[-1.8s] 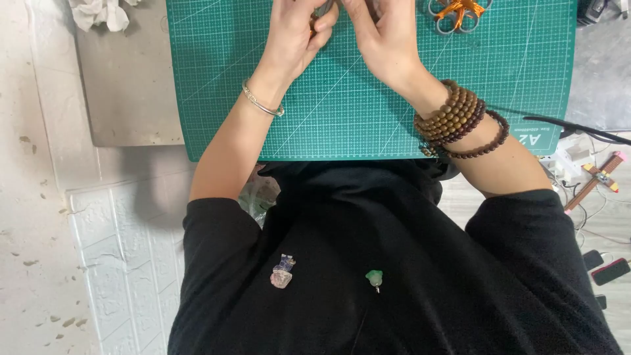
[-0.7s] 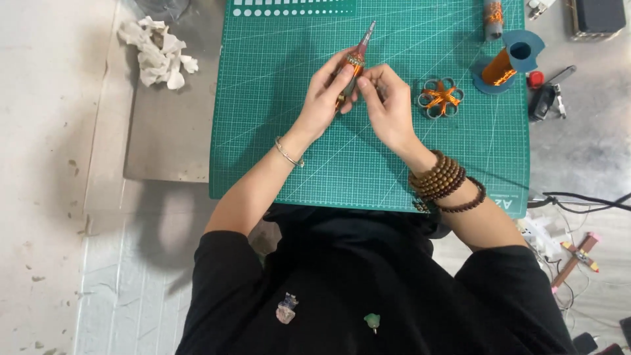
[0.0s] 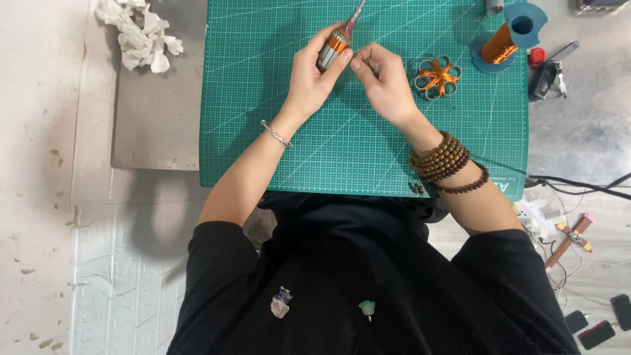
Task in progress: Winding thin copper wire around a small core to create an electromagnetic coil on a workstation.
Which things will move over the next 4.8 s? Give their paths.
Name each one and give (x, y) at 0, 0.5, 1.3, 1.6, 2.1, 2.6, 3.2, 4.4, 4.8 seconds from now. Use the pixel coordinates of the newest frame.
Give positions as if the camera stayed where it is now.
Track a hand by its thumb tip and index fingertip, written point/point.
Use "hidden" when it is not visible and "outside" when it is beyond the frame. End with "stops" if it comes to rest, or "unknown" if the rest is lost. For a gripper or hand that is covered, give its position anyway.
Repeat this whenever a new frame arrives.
pointed grey core wound with copper wire: (336, 43) (338, 52) (349, 58) (349, 60) (339, 51) (331, 41) (339, 50) stops
left hand: (351, 51)/(349, 27) (351, 58)/(347, 30) (349, 69)/(351, 38) (352, 69)/(353, 40) (355, 57)/(350, 34) (341, 44)/(355, 28) (332, 38)/(357, 32) (335, 52)/(356, 31) (340, 57)/(358, 37)
right hand: (351, 59)/(357, 70) (362, 51)/(365, 17) (349, 66)/(353, 36) (352, 70)/(354, 39) (361, 53)/(371, 15) (347, 54)/(353, 66) (350, 55)/(354, 67) stops

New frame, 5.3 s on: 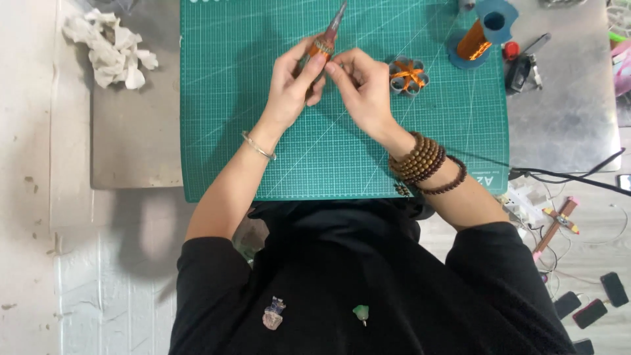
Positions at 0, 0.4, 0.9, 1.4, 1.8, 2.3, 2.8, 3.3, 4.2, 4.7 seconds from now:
left hand: (323, 56)/(334, 37) (319, 47)/(328, 17) (324, 55)/(326, 37) (314, 49)/(330, 40) (312, 64)/(334, 41) (311, 53)/(327, 28) (316, 64)/(328, 34) (318, 54)/(336, 43) (316, 52)/(331, 38) (307, 45)/(330, 40)

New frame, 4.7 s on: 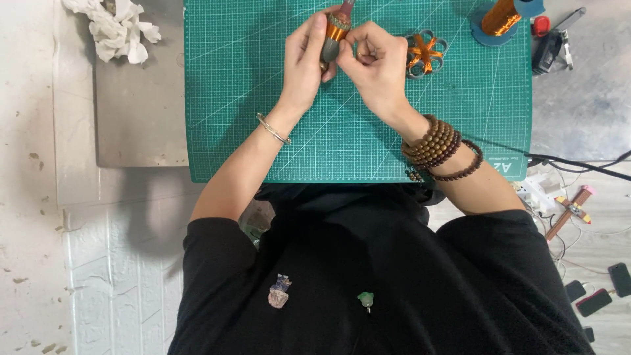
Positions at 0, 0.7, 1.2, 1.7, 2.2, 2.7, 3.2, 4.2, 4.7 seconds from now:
pointed grey core wound with copper wire: (335, 35) (334, 33) (338, 33) (334, 28) (338, 34) (335, 41) stops
left hand: (322, 18)/(347, 13) (335, 29)/(351, 17) (332, 21)/(346, 30) (340, 28)/(350, 22) (331, 24)/(338, 39) (335, 29)/(340, 40) (340, 30)/(346, 25) (334, 31)/(339, 36) (333, 41)/(326, 52)

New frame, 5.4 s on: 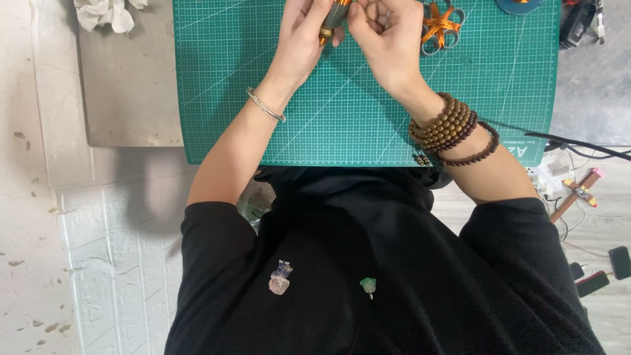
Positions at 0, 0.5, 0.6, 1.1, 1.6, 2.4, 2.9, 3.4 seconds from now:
pointed grey core wound with copper wire: (336, 13) (334, 21) (336, 19) (334, 13) (335, 11) (331, 23) (332, 25) (336, 29)
six-ring bobbin with copper wire: (441, 25) (441, 25) (435, 26) (430, 34) (427, 37) hidden hidden hidden
left hand: outside/(343, 1) outside/(343, 8) outside/(349, 0) outside/(344, 7) outside/(335, 7) (343, 9)/(331, 23) outside/(346, 3) (346, 4)/(345, 17)
right hand: outside/(349, 15) outside/(363, 28) outside/(365, 26) outside/(374, 27) outside/(372, 29) (352, 4)/(366, 32) (350, 2)/(363, 31) outside/(358, 25)

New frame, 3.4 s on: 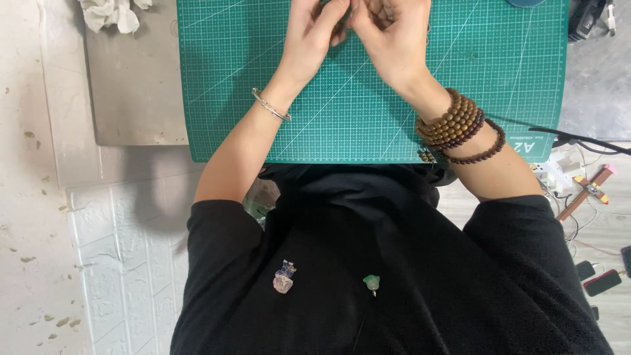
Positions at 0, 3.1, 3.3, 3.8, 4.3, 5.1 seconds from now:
pointed grey core wound with copper wire: (338, 24) (319, 3) (319, 7) (334, 14) stops
left hand: outside/(347, 12) outside outside (338, 1)/(346, 12) (332, 1)/(332, 12) outside/(347, 4)
right hand: outside/(361, 19) outside outside/(362, 3) outside/(379, 24) outside/(363, 22) outside/(369, 19)

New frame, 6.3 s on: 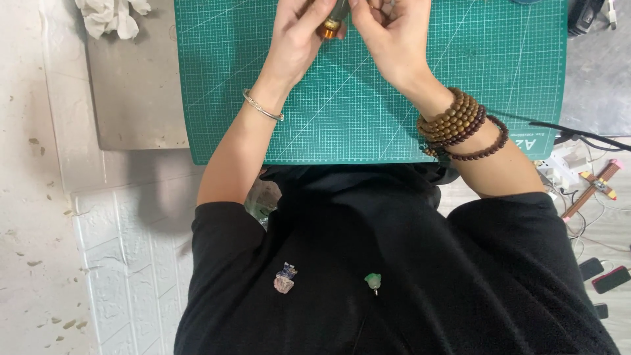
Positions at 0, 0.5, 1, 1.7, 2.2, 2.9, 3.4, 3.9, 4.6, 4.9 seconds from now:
pointed grey core wound with copper wire: (337, 12) (333, 14) (327, 12) (330, 12) (333, 14) (331, 1) (337, 5) (330, 10) (329, 16) (326, 21)
left hand: outside (334, 3)/(330, 14) outside/(331, 4) outside/(336, 7) outside/(334, 7) (336, 13)/(342, 7) outside/(343, 6) outside outside/(332, 11) outside/(333, 8)
right hand: outside/(371, 20) outside/(372, 28) outside/(354, 23) outside/(367, 27) outside/(372, 26) (343, 3)/(351, 24) outside/(349, 10) outside/(355, 13) outside/(351, 16) outside/(365, 17)

